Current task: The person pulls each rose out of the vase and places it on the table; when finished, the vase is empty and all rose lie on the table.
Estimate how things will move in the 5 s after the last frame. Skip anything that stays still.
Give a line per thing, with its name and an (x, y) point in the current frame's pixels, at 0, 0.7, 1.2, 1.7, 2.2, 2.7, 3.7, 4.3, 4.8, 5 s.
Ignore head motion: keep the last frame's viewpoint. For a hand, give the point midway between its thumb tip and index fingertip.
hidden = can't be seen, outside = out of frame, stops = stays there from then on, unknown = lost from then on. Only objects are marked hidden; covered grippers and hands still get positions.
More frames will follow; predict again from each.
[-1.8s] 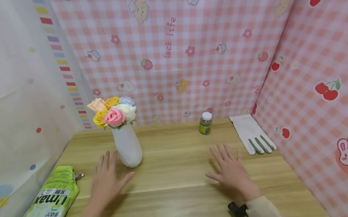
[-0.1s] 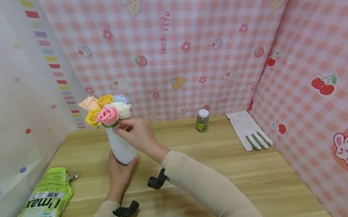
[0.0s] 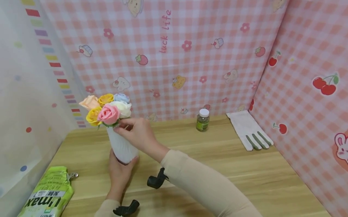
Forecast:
pink rose: (109, 116) (108, 116) (113, 109) (117, 97) (123, 103) (139, 99) (232, 98) (234, 112) (232, 114) (226, 118)
right hand: (117, 126) (113, 125) (116, 119) (117, 111) (118, 114) (129, 108) (207, 103) (228, 127) (226, 130) (225, 133)

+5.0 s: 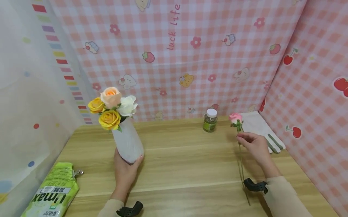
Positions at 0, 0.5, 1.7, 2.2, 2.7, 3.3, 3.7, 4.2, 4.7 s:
pink rose: (236, 119) (233, 136) (232, 137) stops
right hand: (233, 135) (231, 147) (231, 150) (230, 149) (234, 145) (197, 129) (143, 132) (119, 130) (118, 123)

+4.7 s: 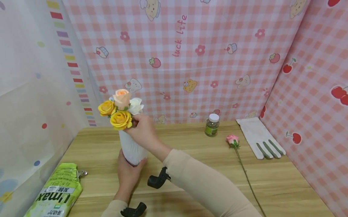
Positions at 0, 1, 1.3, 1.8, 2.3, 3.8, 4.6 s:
yellow rose: (121, 120) (121, 116) (130, 111) (130, 111) (157, 106) (233, 124) (221, 137)
right hand: (125, 124) (126, 120) (132, 119) (132, 116) (150, 110) (226, 133) (219, 146)

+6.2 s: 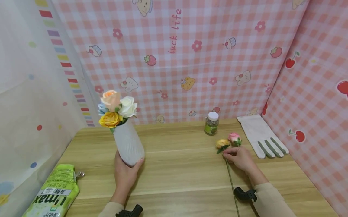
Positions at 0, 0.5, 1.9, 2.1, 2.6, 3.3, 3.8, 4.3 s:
right hand: (220, 152) (221, 150) (223, 157) (223, 156) (209, 140) (132, 122) (117, 107) (110, 105)

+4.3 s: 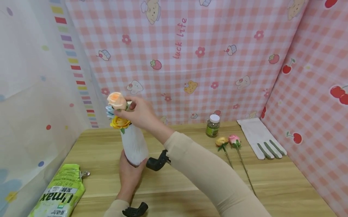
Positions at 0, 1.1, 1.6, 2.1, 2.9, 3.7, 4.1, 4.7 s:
peach rose: (117, 101) (138, 102) (142, 101) (138, 94) (230, 97) (223, 125) (216, 129) (214, 134)
right hand: (120, 105) (132, 112) (135, 115) (134, 107) (205, 104) (216, 136) (214, 141) (212, 145)

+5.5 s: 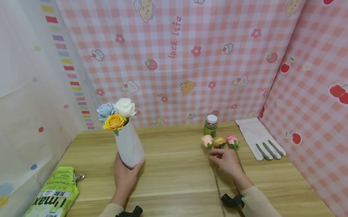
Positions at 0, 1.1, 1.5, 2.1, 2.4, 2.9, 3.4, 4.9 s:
right hand: (207, 153) (209, 155) (208, 155) (209, 154) (213, 149) (209, 141) (163, 132) (120, 123)

